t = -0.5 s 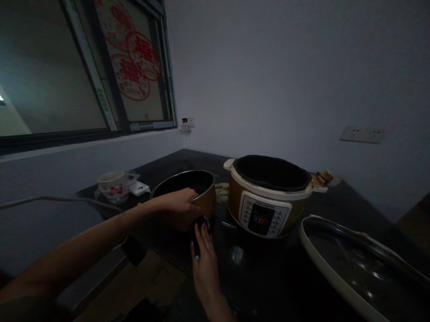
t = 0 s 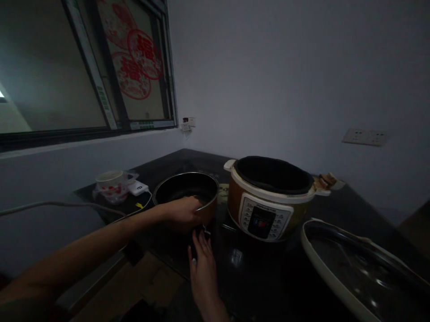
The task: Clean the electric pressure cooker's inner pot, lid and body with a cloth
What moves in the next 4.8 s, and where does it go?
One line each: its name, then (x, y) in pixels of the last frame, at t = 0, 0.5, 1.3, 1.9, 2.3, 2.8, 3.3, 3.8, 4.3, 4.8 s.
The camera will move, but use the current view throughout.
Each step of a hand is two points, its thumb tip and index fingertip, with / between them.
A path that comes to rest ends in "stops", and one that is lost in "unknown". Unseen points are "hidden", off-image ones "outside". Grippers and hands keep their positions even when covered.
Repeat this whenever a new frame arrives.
black cloth with white edge: (200, 238) (195, 256) (227, 269) (242, 282) (253, 296) (255, 313) (255, 284) (254, 285) (247, 283) (229, 283)
pressure cooker lid: (368, 273) (368, 273) (368, 273) (368, 273) (368, 273) (368, 273) (386, 294) (389, 303) outside outside
left hand: (198, 220)/(200, 219) (195, 218)/(197, 214) (189, 216)/(201, 196) (242, 281)/(240, 274) (255, 291)/(250, 278) (253, 296)/(251, 285) (251, 280)/(253, 275) (251, 286)/(251, 274) (246, 284)/(246, 272) (238, 294)/(233, 274)
right hand: (191, 251)/(193, 232) (193, 268)/(184, 246) (244, 257)/(238, 248) (252, 276)/(252, 256) (260, 287)/(261, 269) outside outside outside outside outside

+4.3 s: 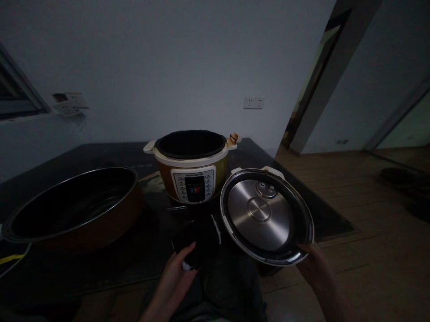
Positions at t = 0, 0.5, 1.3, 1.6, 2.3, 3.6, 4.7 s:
black cloth with white edge: (198, 241) (182, 252) (182, 258) (199, 243) (235, 210) (221, 248) (267, 228)
pressure cooker lid: (267, 216) (250, 236) (248, 237) (249, 237) (249, 237) (253, 238) (252, 237)
left hand: (196, 243)/(196, 234) (191, 255)/(185, 244) (195, 257)/(185, 247) unknown
right hand: (295, 242)/(293, 227) (281, 263)/(279, 250) (281, 254)/(280, 245) (282, 260)/(283, 253) (281, 258)/(281, 252) (287, 260)/(284, 258) (287, 256)/(283, 248)

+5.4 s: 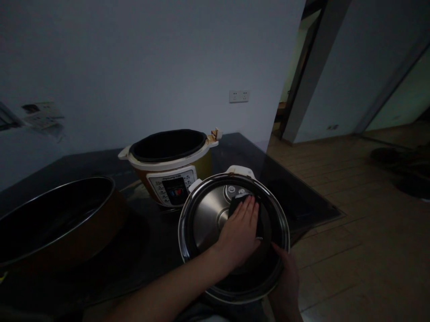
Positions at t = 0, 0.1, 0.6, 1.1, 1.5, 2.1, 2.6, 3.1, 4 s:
black cloth with white edge: (246, 216) (248, 221) (220, 212) (225, 210) (232, 208) (230, 209) (228, 199) (234, 199) (235, 200)
left hand: (261, 240)/(258, 205) (259, 247)/(260, 212) (224, 237)/(234, 206) (230, 231)/(236, 199) (239, 228)/(244, 195) (235, 226)/(241, 195) (229, 211)/(232, 188) (235, 205)/(239, 189) (240, 214)/(245, 192)
right hand: (272, 250)/(270, 245) (274, 248)/(270, 245) (273, 247)/(269, 242) (268, 257)/(268, 249) (266, 257)/(266, 249) (272, 255)/(270, 248) (268, 257)/(268, 251) (265, 259)/(267, 251) (263, 262)/(266, 252)

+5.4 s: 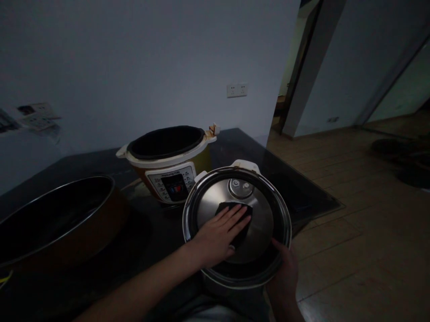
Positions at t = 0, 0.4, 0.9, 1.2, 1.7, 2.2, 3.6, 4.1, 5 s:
black cloth with white edge: (234, 222) (222, 204) (235, 214) (217, 206) (226, 239) (238, 208) (254, 248) (265, 227) (266, 268)
pressure cooker lid: (237, 225) (239, 218) (238, 218) (238, 218) (239, 217) (238, 218) (238, 217) stops
left hand: (231, 247)/(248, 215) (227, 224)/(234, 194) (236, 237)/(249, 206) (221, 225)/(225, 197) (229, 271)/(241, 236) (242, 232)/(252, 202) (252, 265)/(264, 242) (268, 214)/(273, 208) (257, 304)/(275, 260)
right hand: (265, 251)/(268, 241) (271, 238)/(268, 228) (270, 239)/(269, 229) (267, 243)/(267, 236) (262, 248)/(267, 238) (265, 244)/(268, 237) (273, 234)/(270, 222) (276, 233)/(274, 217) (283, 237)/(270, 224)

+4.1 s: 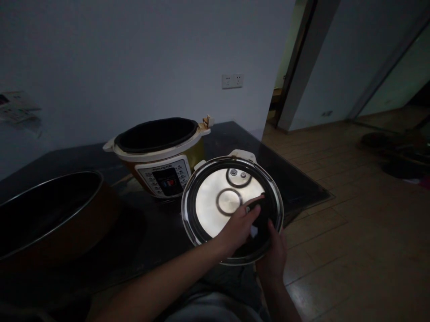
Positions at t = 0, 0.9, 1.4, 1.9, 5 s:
black cloth with white edge: (259, 219) (259, 258) (242, 264) (193, 239) (282, 203)
left hand: (262, 206)/(266, 200) (249, 292)/(267, 250) (223, 295)/(250, 258) (186, 246)/(201, 239) (293, 206)/(281, 182)
right hand: (269, 224)/(268, 209) (275, 227)/(263, 216) (273, 221)/(267, 210) (258, 236)/(265, 220) unknown

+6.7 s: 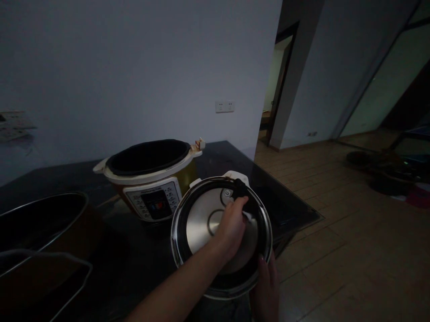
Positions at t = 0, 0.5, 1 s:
black cloth with white edge: (243, 195) (228, 186) (209, 188)
left hand: (246, 195)/(249, 195) (222, 197)/(237, 185) (207, 199)/(220, 189)

